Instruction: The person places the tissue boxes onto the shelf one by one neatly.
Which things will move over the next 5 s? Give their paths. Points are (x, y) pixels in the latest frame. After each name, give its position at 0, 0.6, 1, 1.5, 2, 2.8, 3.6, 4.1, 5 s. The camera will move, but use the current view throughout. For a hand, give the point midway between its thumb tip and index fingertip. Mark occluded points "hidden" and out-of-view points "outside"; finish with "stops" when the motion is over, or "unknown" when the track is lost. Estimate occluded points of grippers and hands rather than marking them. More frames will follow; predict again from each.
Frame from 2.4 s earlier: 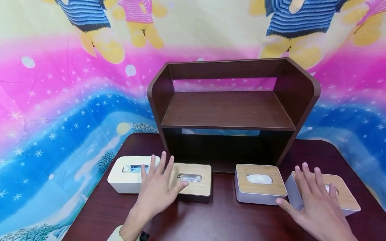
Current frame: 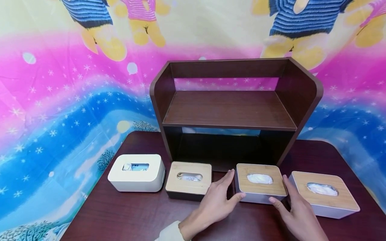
small gray tissue box with wooden lid: (261, 183) (260, 184) (260, 183) (258, 184) (255, 180) (250, 166) (248, 156) stops
left hand: (242, 181) (244, 184) (244, 185) (242, 184) (238, 180) (234, 167) (234, 157) stops
right hand: (279, 185) (283, 188) (283, 188) (281, 188) (278, 185) (272, 171) (269, 160) (270, 160) (272, 158)

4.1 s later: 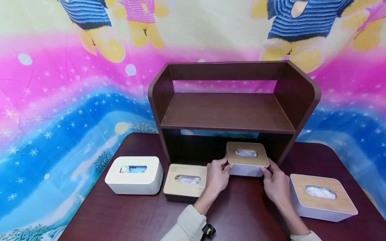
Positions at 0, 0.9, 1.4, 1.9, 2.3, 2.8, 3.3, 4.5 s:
left hand: (233, 159) (234, 157) (218, 154) (195, 160) (184, 162) (175, 173) (172, 183) (172, 187)
right hand: (269, 162) (270, 161) (264, 161) (242, 172) (228, 175) (213, 182) (210, 189) (209, 191)

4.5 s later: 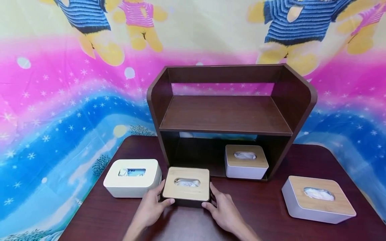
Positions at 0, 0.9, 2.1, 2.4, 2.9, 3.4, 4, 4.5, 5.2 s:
black tissue box with wooden lid: (186, 187) (198, 173) (196, 158) stops
left hand: (171, 190) (180, 176) (179, 159) (180, 159) (181, 161) (181, 161) (182, 161) (180, 161) (144, 163)
right hand: (208, 193) (219, 177) (217, 161) (218, 161) (218, 163) (218, 163) (217, 162) (212, 162) (191, 171)

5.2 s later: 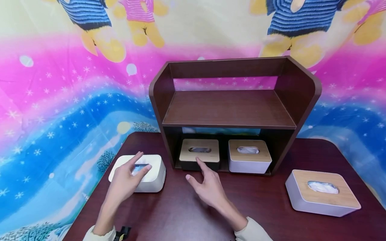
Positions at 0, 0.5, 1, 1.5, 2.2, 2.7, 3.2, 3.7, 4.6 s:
white tissue box: (138, 173) (138, 173) (138, 173) (137, 173) (145, 178) (155, 178) (173, 177) (190, 172) (199, 163)
left hand: (148, 159) (127, 162) (116, 166) (120, 173) (126, 183) (134, 183) (151, 179) (167, 175) (174, 166)
right hand: (194, 167) (179, 172) (166, 177) (157, 176) (166, 177) (177, 179) (197, 179) (216, 177) (227, 168)

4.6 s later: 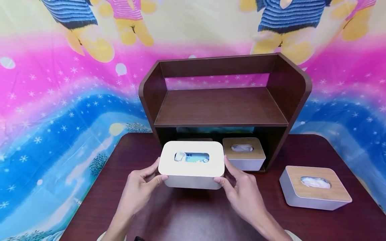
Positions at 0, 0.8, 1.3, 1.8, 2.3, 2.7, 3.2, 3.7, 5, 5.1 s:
white tissue box: (192, 163) (191, 147) (189, 135) (187, 124) (188, 105) (189, 100) stops
left hand: (167, 167) (163, 149) (158, 135) (155, 124) (157, 103) (158, 98) (157, 96) (158, 95) (175, 145) (179, 146)
right hand: (221, 168) (224, 148) (223, 133) (222, 120) (221, 99) (220, 94) (217, 91) (217, 90) (242, 153) (245, 155)

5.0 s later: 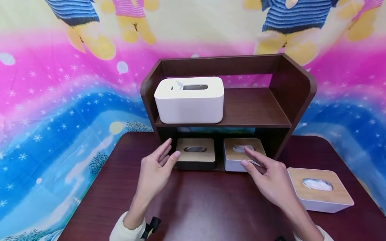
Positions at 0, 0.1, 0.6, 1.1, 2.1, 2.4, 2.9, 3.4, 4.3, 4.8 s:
large gray tissue box with wooden lid: (317, 189) (317, 189) (317, 189) (317, 189) (317, 189) (315, 190) (316, 190) (315, 191) (310, 192) (298, 191)
left hand: (177, 145) (181, 147) (200, 154) (230, 167) (283, 183) (293, 184) (298, 185) (300, 190) (295, 192) (280, 189)
right hand: (245, 154) (247, 157) (266, 167) (295, 176) (344, 184) (343, 187) (345, 190) (345, 190) (341, 192) (326, 190)

